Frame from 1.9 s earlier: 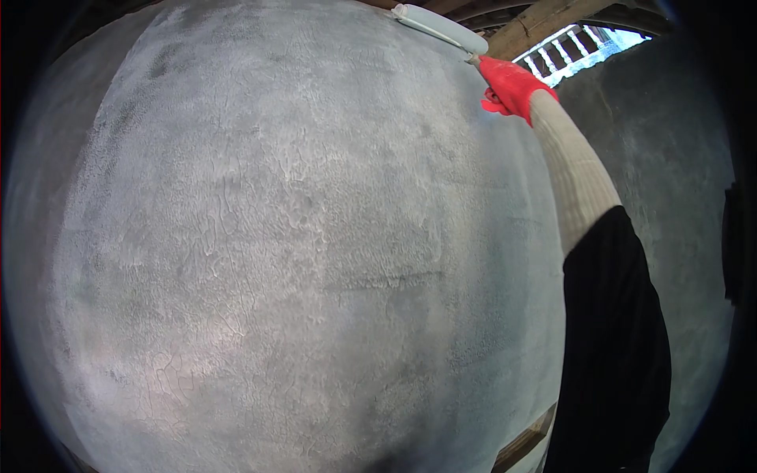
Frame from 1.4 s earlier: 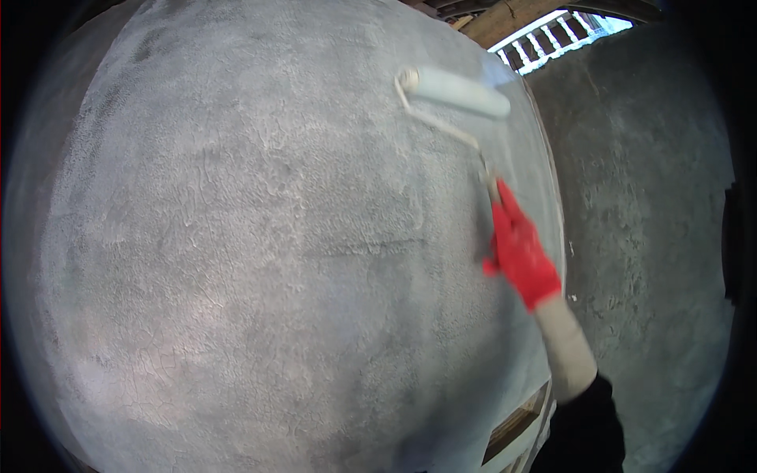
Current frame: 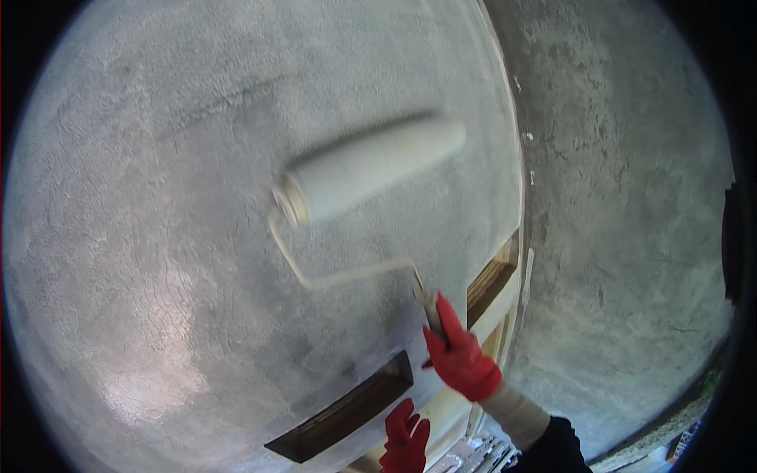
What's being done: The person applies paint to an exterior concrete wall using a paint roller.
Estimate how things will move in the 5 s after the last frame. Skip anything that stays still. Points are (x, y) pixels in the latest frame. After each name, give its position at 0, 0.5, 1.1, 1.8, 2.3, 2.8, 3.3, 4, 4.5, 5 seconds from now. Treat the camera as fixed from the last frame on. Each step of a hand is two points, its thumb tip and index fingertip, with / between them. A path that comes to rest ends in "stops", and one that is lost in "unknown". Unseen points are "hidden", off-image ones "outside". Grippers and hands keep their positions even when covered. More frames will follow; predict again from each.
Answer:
paint roller: (371, 167) (426, 343) (424, 374) (361, 349) (377, 368) (340, 253) (275, 130) hidden outside hidden
left hand: (421, 421)/(404, 400) (436, 439)/(420, 422) (451, 434)/(431, 422) (401, 404)/(414, 408) (408, 408)/(420, 411) (394, 393)/(389, 373) (382, 423)/(360, 390) (356, 449)/(316, 412) (372, 457)/(343, 416) (282, 459)/(261, 429)
right hand: (425, 339)/(436, 301) (444, 428)/(451, 406) (451, 454)/(456, 436) (408, 458)/(409, 430) (415, 462)/(421, 436) (408, 422)/(416, 387) (372, 351)/(385, 302) outside (290, 106)/(289, 39) unknown

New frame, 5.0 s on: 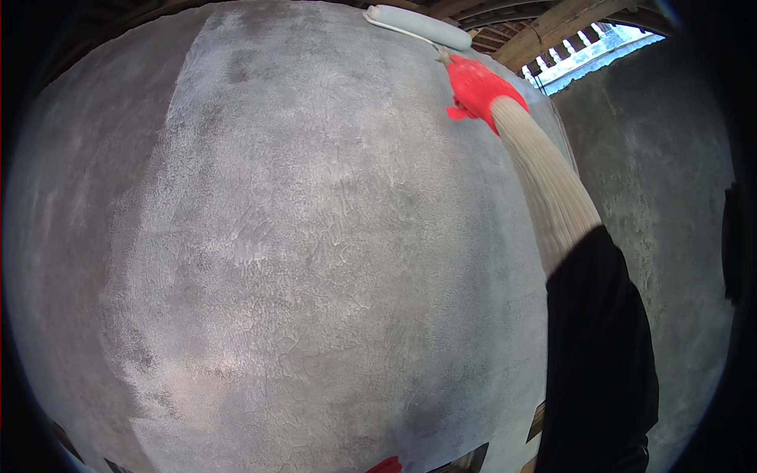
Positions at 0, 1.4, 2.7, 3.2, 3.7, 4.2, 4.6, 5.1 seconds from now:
paint roller: (420, 26) (414, 21) (447, 86) (446, 447) (452, 387) outside (407, 338) (404, 461)
left hand: outside/(400, 468) outside outside outside (463, 454)/(473, 469) outside outside outside
right hand: (454, 60)/(454, 58) (459, 50)/(474, 60) (483, 222)/(484, 184) outside outside outside outside/(430, 469) outside

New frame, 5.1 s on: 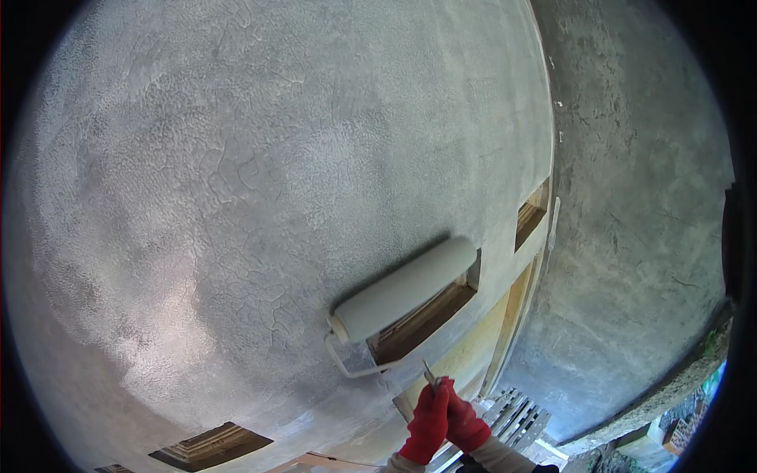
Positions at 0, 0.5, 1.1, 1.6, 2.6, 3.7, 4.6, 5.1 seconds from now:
paint roller: (405, 290) (423, 304) outside (394, 176) hidden hidden hidden hidden
left hand: (444, 388)/(448, 382) (454, 388)/(455, 378) (430, 318)/(425, 286) (440, 284)/(446, 274) (413, 367)/(397, 328) (31, 309)/(23, 289) (48, 320)/(33, 293) (55, 313)/(41, 292)
right hand: (430, 414)/(438, 385) (443, 411)/(450, 388) (408, 55)/(413, 25) (455, 350)/(458, 305) outside unknown

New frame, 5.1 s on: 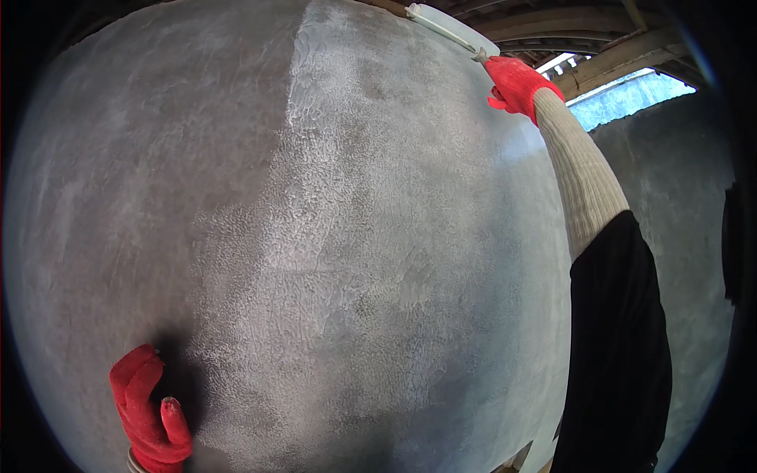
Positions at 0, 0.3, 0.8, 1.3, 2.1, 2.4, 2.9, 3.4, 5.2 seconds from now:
paint roller: (455, 28) (480, 63) (485, 389) outside outside (403, 450) outside outside (407, 444)
left hand: (171, 399)/(153, 362) (174, 394)/(157, 361) (147, 364)/(140, 332) outside outside outside outside outside outside
right hand: (498, 89)/(499, 73) (520, 152)/(514, 119) outside outside outside outside outside unknown

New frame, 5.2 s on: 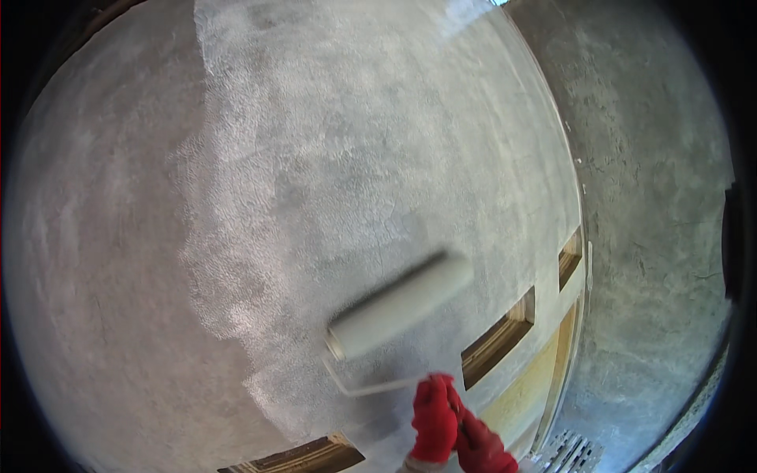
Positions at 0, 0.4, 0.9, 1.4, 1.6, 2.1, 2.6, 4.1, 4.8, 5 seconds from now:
paint roller: (400, 305) (401, 283) (272, 27) outside outside (270, 9) (269, 10) outside outside outside
left hand: (435, 380)/(450, 385) (424, 370)/(431, 359) (411, 425)/(389, 397) (218, 372)/(199, 335) (220, 260)/(206, 231) (130, 163)/(124, 154) (143, 161)/(136, 152) (149, 167)/(141, 157) (153, 169)/(145, 155) (158, 163)/(150, 148)
right hand: (457, 440)/(458, 415) (457, 440)/(458, 397) (351, 129)/(349, 98) (305, 52)/(305, 37) (316, 23)/(310, 0) (336, 91)/(323, 59) (340, 92)/(333, 61) (305, 21)/(309, 8) (322, 10)/outside outside

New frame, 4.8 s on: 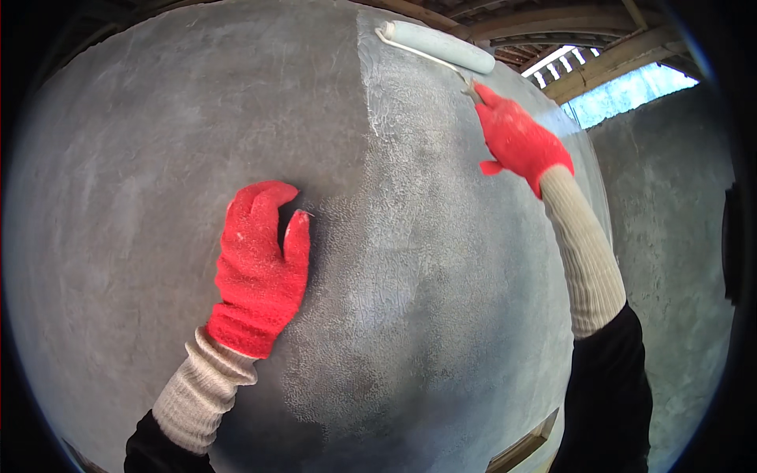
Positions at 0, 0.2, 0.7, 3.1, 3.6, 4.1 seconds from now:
paint roller: (440, 46) (453, 22) (434, 26) (433, 36) (433, 43) (433, 32)
right hand: (493, 114)/(481, 92) (493, 88)/(489, 74) (485, 92)/(479, 74) (474, 118)/(480, 102) (491, 126)/(481, 93) (481, 111)/(481, 86)

